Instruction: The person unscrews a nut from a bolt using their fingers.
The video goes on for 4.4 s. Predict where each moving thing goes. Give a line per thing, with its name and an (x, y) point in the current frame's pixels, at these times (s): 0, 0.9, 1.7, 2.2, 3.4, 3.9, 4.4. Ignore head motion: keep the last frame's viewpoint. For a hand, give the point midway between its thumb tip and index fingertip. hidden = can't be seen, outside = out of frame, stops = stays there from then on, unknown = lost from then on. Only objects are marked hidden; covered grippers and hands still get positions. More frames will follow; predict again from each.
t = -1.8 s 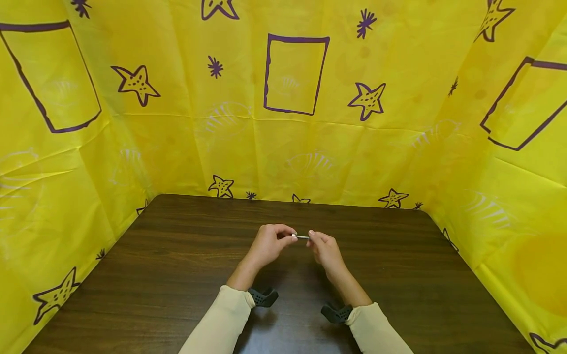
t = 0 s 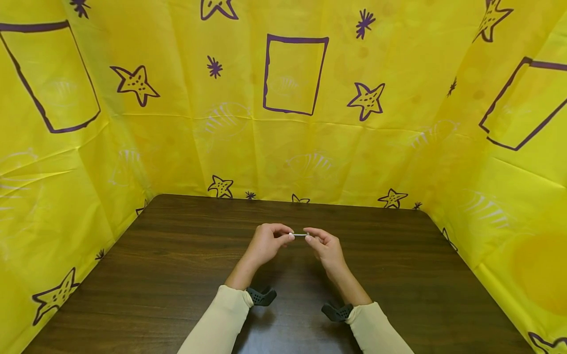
silver metal bolt: (299, 235) (299, 236) (298, 236) (295, 241) (290, 255) stops
small metal nut: (307, 235) (306, 237) (308, 236) (304, 242) (302, 256) stops
left hand: (290, 238) (291, 239) (290, 239) (287, 244) (282, 255) stops
right hand: (302, 236) (303, 240) (303, 238) (299, 244) (298, 258) stops

